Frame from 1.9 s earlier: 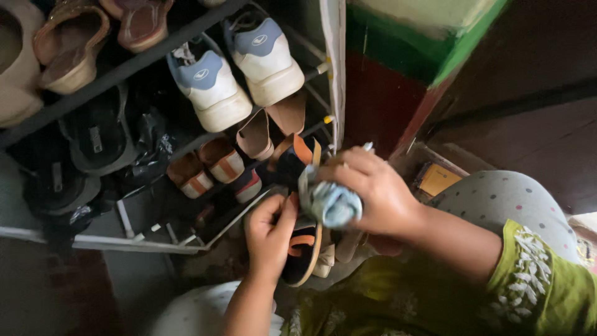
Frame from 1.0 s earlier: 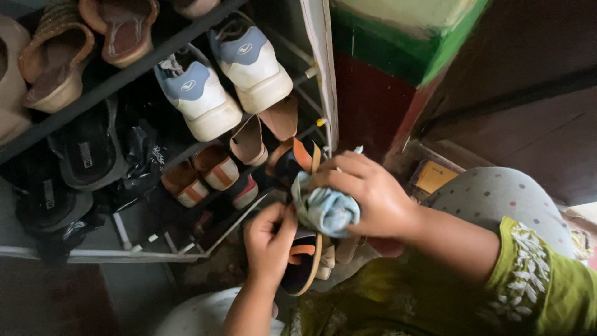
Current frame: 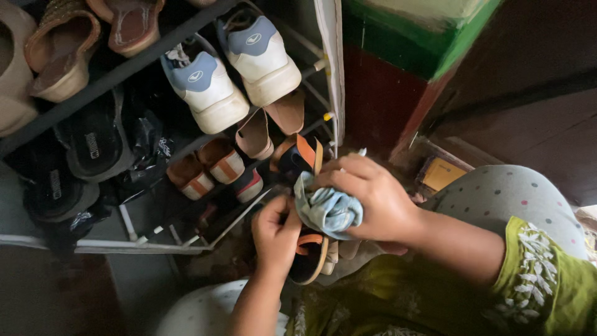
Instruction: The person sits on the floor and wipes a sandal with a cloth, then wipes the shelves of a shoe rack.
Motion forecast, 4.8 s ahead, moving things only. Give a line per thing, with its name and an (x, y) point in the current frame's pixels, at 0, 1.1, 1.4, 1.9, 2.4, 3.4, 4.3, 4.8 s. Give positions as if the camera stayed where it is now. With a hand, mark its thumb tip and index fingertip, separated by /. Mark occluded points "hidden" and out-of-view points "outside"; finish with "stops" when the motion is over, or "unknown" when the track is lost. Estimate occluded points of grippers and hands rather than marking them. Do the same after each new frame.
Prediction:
bunched light blue cloth: (328, 206) (327, 192) (327, 201) (326, 203) stops
left hand: (300, 204)/(300, 214) (298, 203)/(298, 222) (296, 200)/(293, 221) (298, 204)/(293, 225) (297, 204)/(297, 221) (299, 205)/(299, 219) (306, 210)/(306, 214) (298, 204)/(297, 215)
right hand: (332, 220)/(319, 183) (327, 206)/(317, 172) (327, 213)/(315, 181) (329, 222)/(312, 185) (324, 219)/(309, 189) (322, 216)/(311, 185) (325, 221)/(314, 190) (326, 225)/(309, 193)

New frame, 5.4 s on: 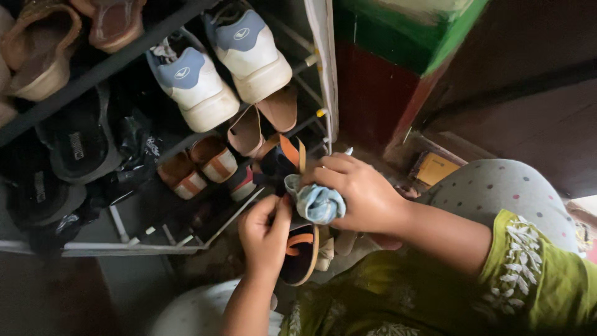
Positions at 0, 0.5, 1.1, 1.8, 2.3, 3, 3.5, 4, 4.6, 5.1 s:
bunched light blue cloth: (317, 201) (318, 208) (317, 204) (318, 205) (317, 207) (317, 222) (314, 210) stops
right hand: (324, 216)/(308, 183) (318, 218)/(300, 185) (316, 215)/(304, 185) (319, 215)/(302, 183) (319, 217)/(301, 181) (319, 230)/(301, 200) (317, 220)/(300, 187) stops

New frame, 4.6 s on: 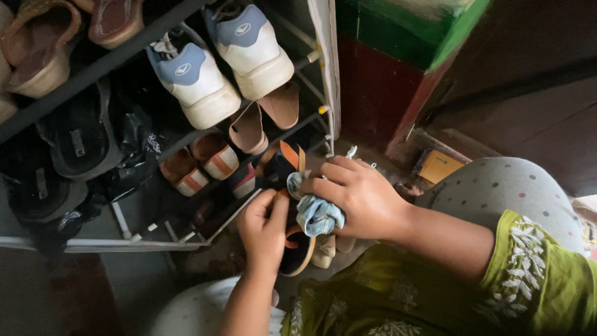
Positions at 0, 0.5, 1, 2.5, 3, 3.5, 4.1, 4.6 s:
bunched light blue cloth: (318, 211) (316, 207) (323, 200) (318, 213) (315, 198) (315, 194) (316, 205) (318, 209)
right hand: (323, 218)/(304, 187) (321, 216)/(304, 184) (320, 214)/(308, 179) (320, 220)/(302, 192) (319, 210)/(305, 177) (321, 205)/(305, 174) (319, 214)/(300, 182) (324, 219)/(302, 187)

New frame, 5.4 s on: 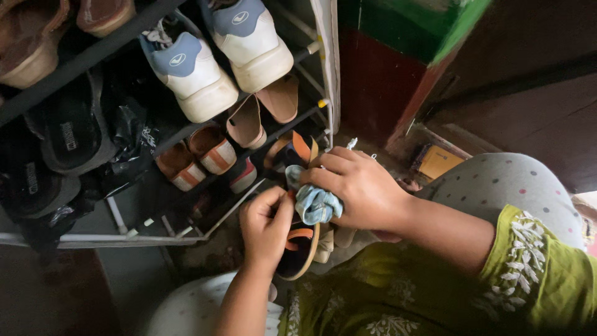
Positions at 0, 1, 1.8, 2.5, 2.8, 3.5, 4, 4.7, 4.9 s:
navy sandal with orange straps: (297, 208) (295, 209) (297, 211) (297, 211) (292, 204) (305, 201) (227, 274) outside outside
bunched light blue cloth: (316, 200) (318, 200) (317, 206) (317, 205) (318, 212) (336, 212) (411, 251) outside outside
left hand: (290, 196)/(288, 211) (289, 193)/(288, 208) (291, 193)/(290, 208) (292, 195)/(293, 204) (286, 187)/(287, 196) (297, 179)/(301, 182) (166, 281)/(213, 225) unknown
right hand: (321, 206)/(301, 177) (321, 207)/(303, 178) (322, 207)/(302, 181) (322, 212)/(304, 180) (323, 217)/(302, 190) (331, 223)/(320, 191) (381, 233)/(396, 195) outside outside

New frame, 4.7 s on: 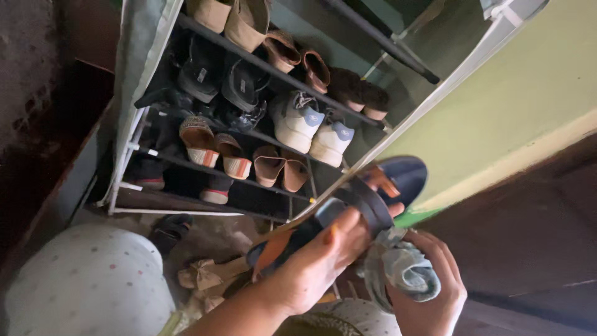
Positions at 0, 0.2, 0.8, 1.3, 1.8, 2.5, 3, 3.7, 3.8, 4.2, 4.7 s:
navy sandal with orange straps: (338, 213) (334, 218) (362, 232) (362, 231) (363, 230) (330, 221) (324, 204) (330, 208) (329, 207) (383, 208) (394, 210)
bunched light blue cloth: (403, 269) (430, 278) (432, 282) (430, 280) (427, 276) (406, 270) (414, 259) (419, 270) (425, 262) (403, 255) (412, 246)
left hand: (331, 228)/(379, 188) (334, 245)/(382, 186) (366, 297)/(407, 228) (361, 299)/(400, 219) (374, 308)/(395, 223) (360, 192)/(377, 219) (326, 182)/(359, 198) (342, 182)/(369, 192) (337, 177)/(365, 187) (377, 257)/(362, 184) (375, 271)/(377, 181)
right hand: (389, 259)/(415, 234) (398, 270)/(423, 241) (403, 252)/(430, 242) (403, 254)/(428, 245) (403, 254)/(427, 241) (385, 254)/(410, 237) (394, 248)/(424, 227) (393, 257)/(430, 238) (397, 252)/(434, 234) (383, 247)/(413, 233) (392, 237)/(426, 229)

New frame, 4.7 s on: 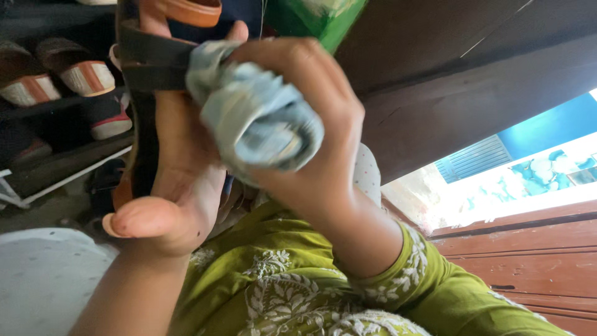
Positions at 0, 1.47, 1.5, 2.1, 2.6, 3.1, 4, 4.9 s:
navy sandal with orange straps: (166, 75) (144, 97) (143, 95) (155, 98) (175, 129) (185, 165) (181, 167) (179, 168)
bunched light blue cloth: (257, 114) (259, 135) (266, 130) (251, 133) (238, 161) (225, 172) (235, 165) (243, 161)
left hand: (102, 241)/(153, 33) (73, 280)/(150, 30) (77, 280)/(152, 30) (90, 252)/(169, 24) (121, 206)/(187, 92) (155, 160)/(211, 145) (164, 166)/(199, 141) (174, 164)/(202, 138)
right hand: (226, 118)/(255, 73) (230, 138)/(245, 89) (237, 134)/(251, 83) (222, 141)/(240, 89) (228, 174)/(228, 125) (224, 181)/(216, 153) (228, 168)/(223, 145) (237, 168)/(234, 144)

